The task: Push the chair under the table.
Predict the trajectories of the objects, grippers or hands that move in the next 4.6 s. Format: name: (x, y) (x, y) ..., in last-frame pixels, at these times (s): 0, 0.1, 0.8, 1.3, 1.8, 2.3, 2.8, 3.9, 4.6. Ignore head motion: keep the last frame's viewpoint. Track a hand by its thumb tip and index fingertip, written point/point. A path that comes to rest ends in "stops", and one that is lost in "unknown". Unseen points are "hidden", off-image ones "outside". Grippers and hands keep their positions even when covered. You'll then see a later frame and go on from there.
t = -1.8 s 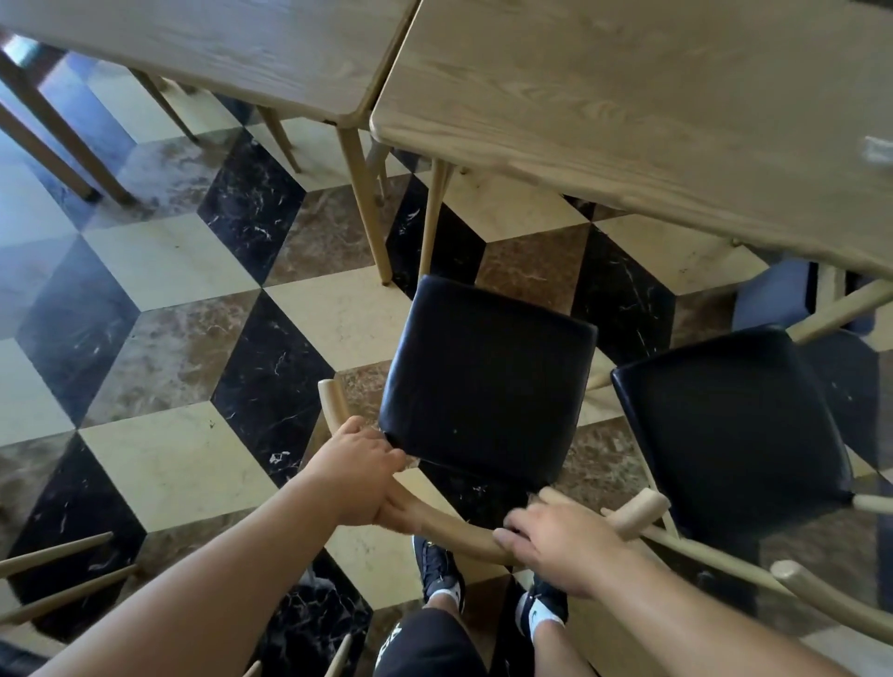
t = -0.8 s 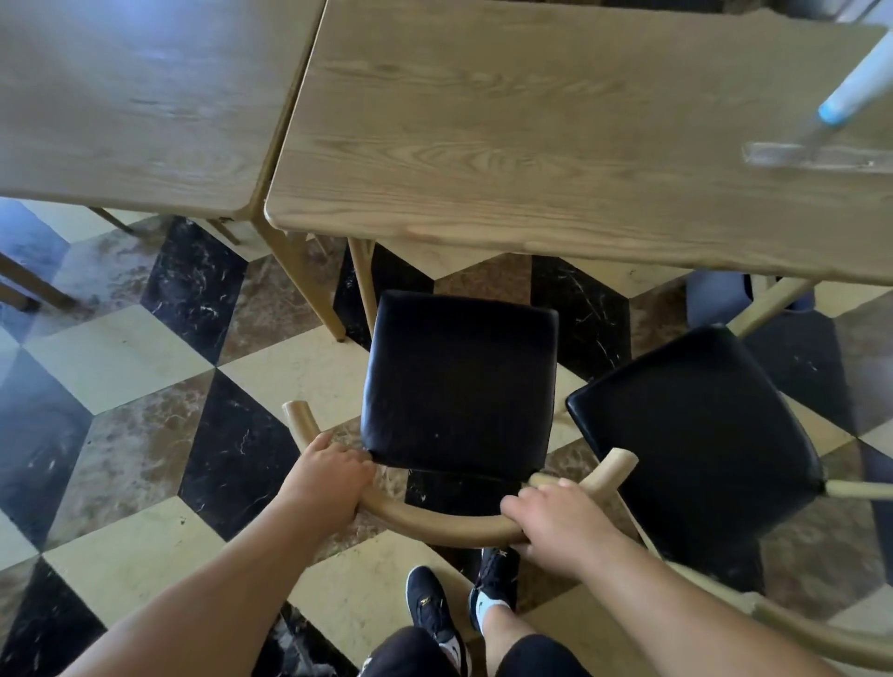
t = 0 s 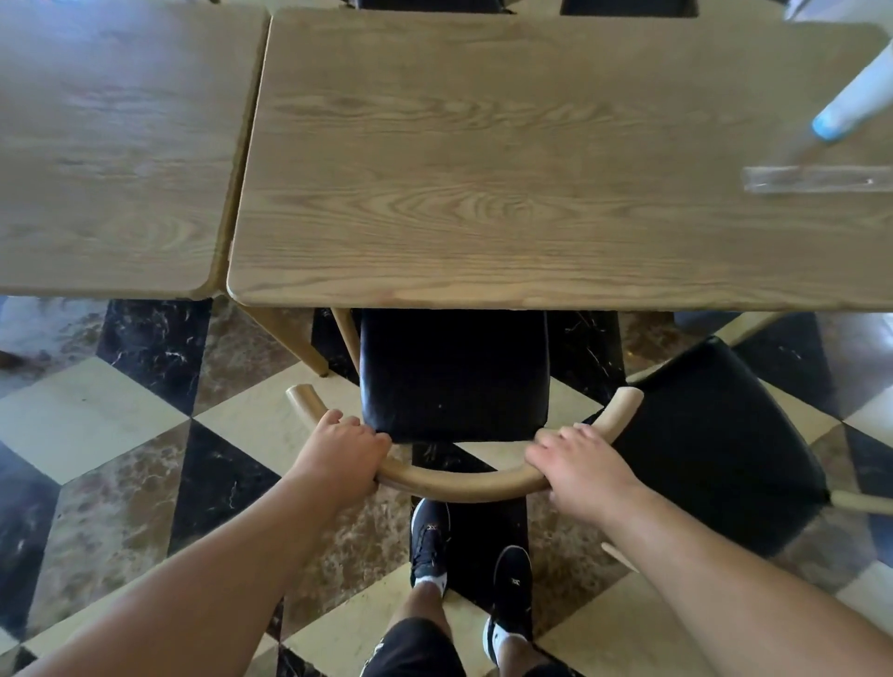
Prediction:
wooden chair with black seat: (455, 391) (454, 387) (448, 370) (449, 353) (449, 353) (449, 353) (449, 353) (449, 353) (453, 364)
wooden chair with black seat: (719, 447) (719, 447) (719, 447) (719, 447) (719, 447) (722, 472) (708, 433) (727, 368) (735, 363)
left hand: (374, 470)/(377, 452) (376, 461)/(377, 442) (371, 416)/(374, 398) (609, 422)/(593, 426) outside outside (868, 628)/(853, 590) (757, 438)/(740, 414) (541, 421)/(543, 400)
right hand: (543, 482)/(536, 459) (543, 471)/(535, 447) (523, 428)/(525, 403) (758, 489)/(748, 501) outside outside outside (845, 447)/(848, 425) (736, 435)/(731, 410)

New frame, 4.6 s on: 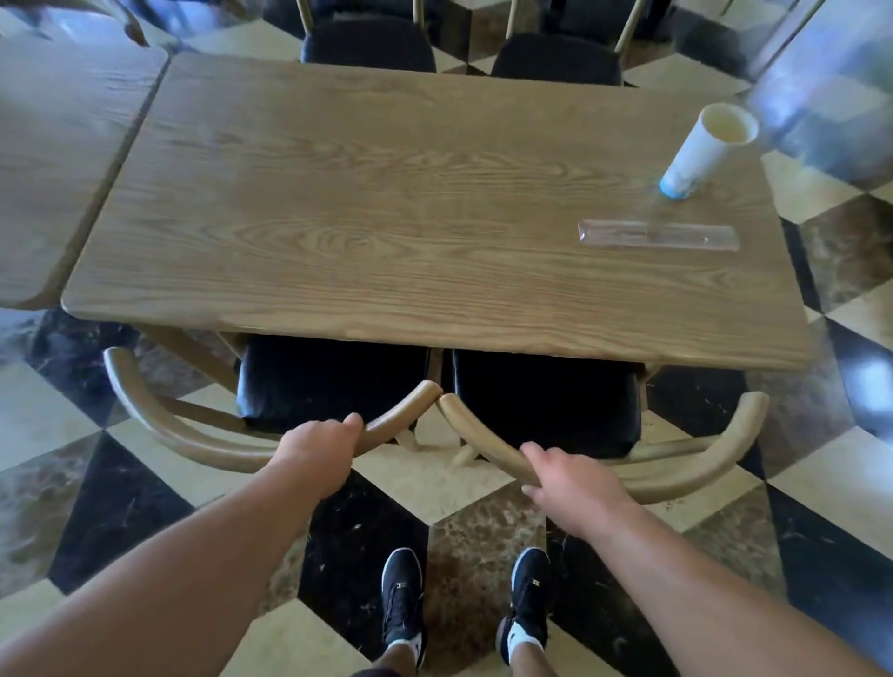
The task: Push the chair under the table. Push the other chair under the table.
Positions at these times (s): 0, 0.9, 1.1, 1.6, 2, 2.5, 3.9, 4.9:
wooden chair with black seat: (547, 408) (655, 400) stops
left hand: (338, 453)/(346, 431) outside outside unknown
right hand: (524, 481)/(530, 455) outside unknown

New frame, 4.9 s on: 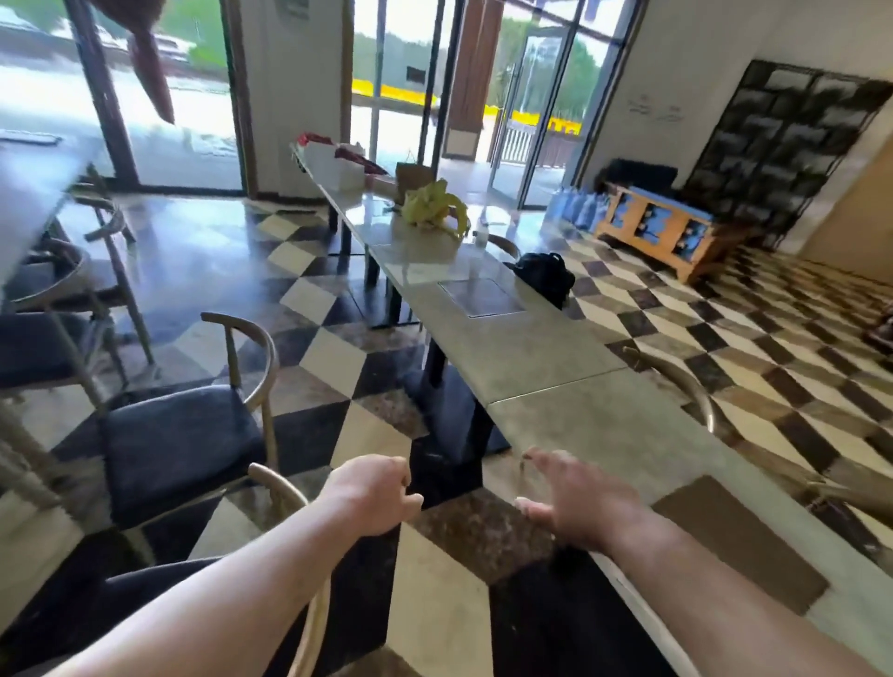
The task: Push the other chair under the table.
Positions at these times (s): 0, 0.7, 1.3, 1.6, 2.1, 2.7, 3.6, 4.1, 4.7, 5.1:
wooden chair with black seat: (195, 600) (195, 600) (195, 600) (211, 646) (162, 662) outside outside outside outside outside
left hand: (423, 495)/(405, 487) (262, 401)/(236, 400) (300, 537)/(270, 562) (323, 613)/(303, 618) (268, 637)/(255, 641) (143, 650)/(130, 656) outside outside outside (102, 436)/(82, 441)
right hand: (514, 498)/(523, 452) (329, 359)/(324, 346) (312, 460)/(277, 469) (320, 513)/(296, 525) (267, 514)/(258, 525) (145, 525)/(135, 534) outside outside (20, 493)/outside (151, 395)/(132, 392)

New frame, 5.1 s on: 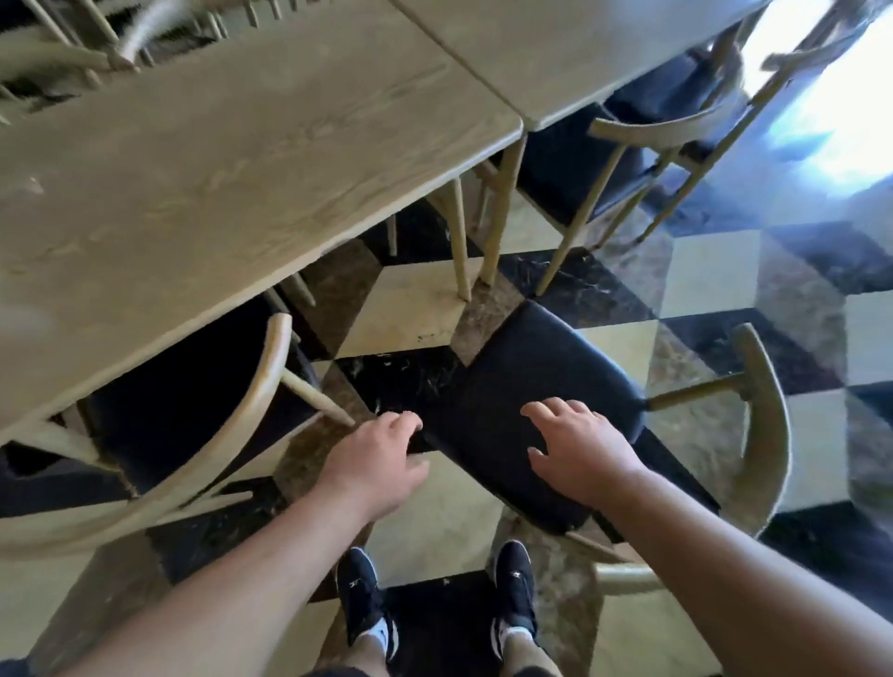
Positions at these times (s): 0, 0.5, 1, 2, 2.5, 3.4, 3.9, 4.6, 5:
wooden chair with black seat: (188, 412) (188, 412) (188, 412) (188, 412) (188, 412) (188, 412) (188, 412) (215, 411) (208, 405)
wooden chair with black seat: (544, 412) (544, 412) (544, 412) (551, 410) (490, 361) (434, 279) (416, 262) (381, 264) (368, 265)
left hand: (426, 452)/(418, 421) (596, 459)/(572, 420) (605, 475)/(580, 440) (733, 516)/(718, 495) (553, 462)/(544, 452) (425, 338)/(424, 325) (379, 304)/(385, 294) (272, 400)/(251, 381) (265, 395)/(250, 378)
right hand: (527, 448)/(524, 405) (723, 461)/(712, 415) (712, 477)/(701, 433) (763, 468)/(736, 454) (639, 395)/(621, 388) (528, 278)/(511, 276) (492, 252)/(474, 249) (372, 315)/(352, 292) (372, 316)/(353, 295)

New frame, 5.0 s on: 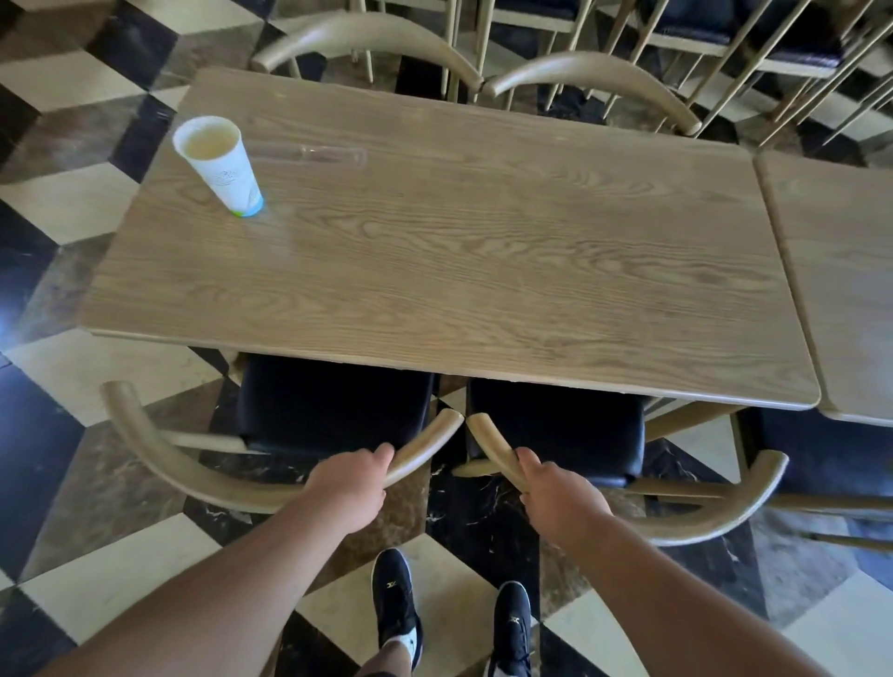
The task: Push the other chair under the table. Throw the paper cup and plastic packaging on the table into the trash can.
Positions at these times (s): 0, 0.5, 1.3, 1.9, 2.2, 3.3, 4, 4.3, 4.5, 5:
wooden chair with black seat: (332, 412) (179, 373) stops
wooden chair with black seat: (558, 433) (597, 468) (597, 468) (597, 468) (597, 468) (597, 468) (597, 468) (597, 468) (597, 468) hidden
left hand: (385, 482)/(385, 452) (424, 414)/(389, 350) unknown
right hand: (527, 491)/(523, 448) (507, 399)/(518, 327) unknown

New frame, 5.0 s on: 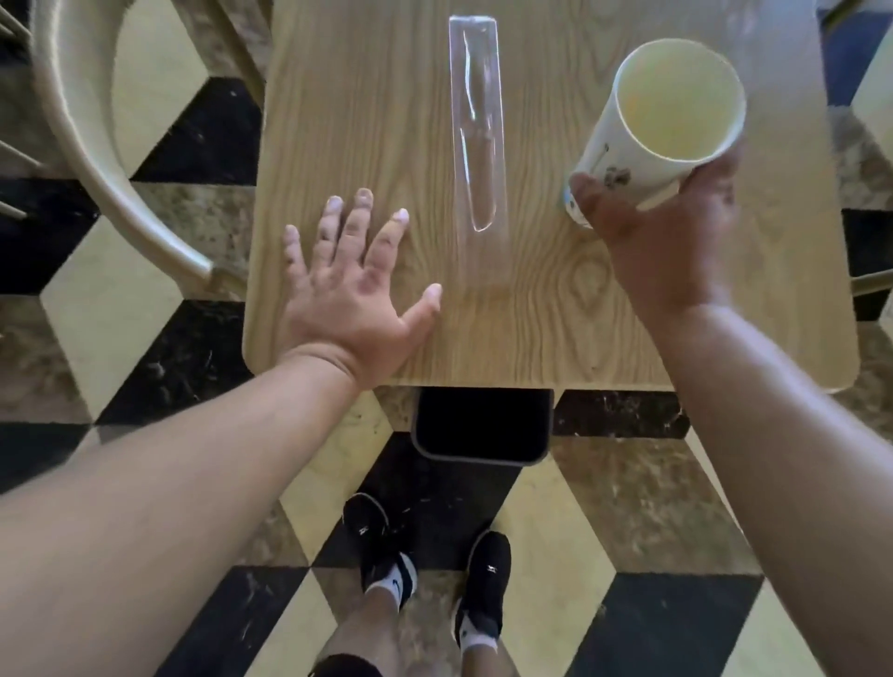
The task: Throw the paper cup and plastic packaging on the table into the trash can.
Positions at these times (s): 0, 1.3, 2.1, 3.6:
white paper cup: (656, 128) (462, 401) (462, 401) hidden
clear plastic packaging: (480, 151) (480, 151) (443, 126) hidden
right hand: (582, 184)/(683, 130) (449, 478)/(450, 436) (478, 195)/(487, 123) (474, 310)/(490, 241)

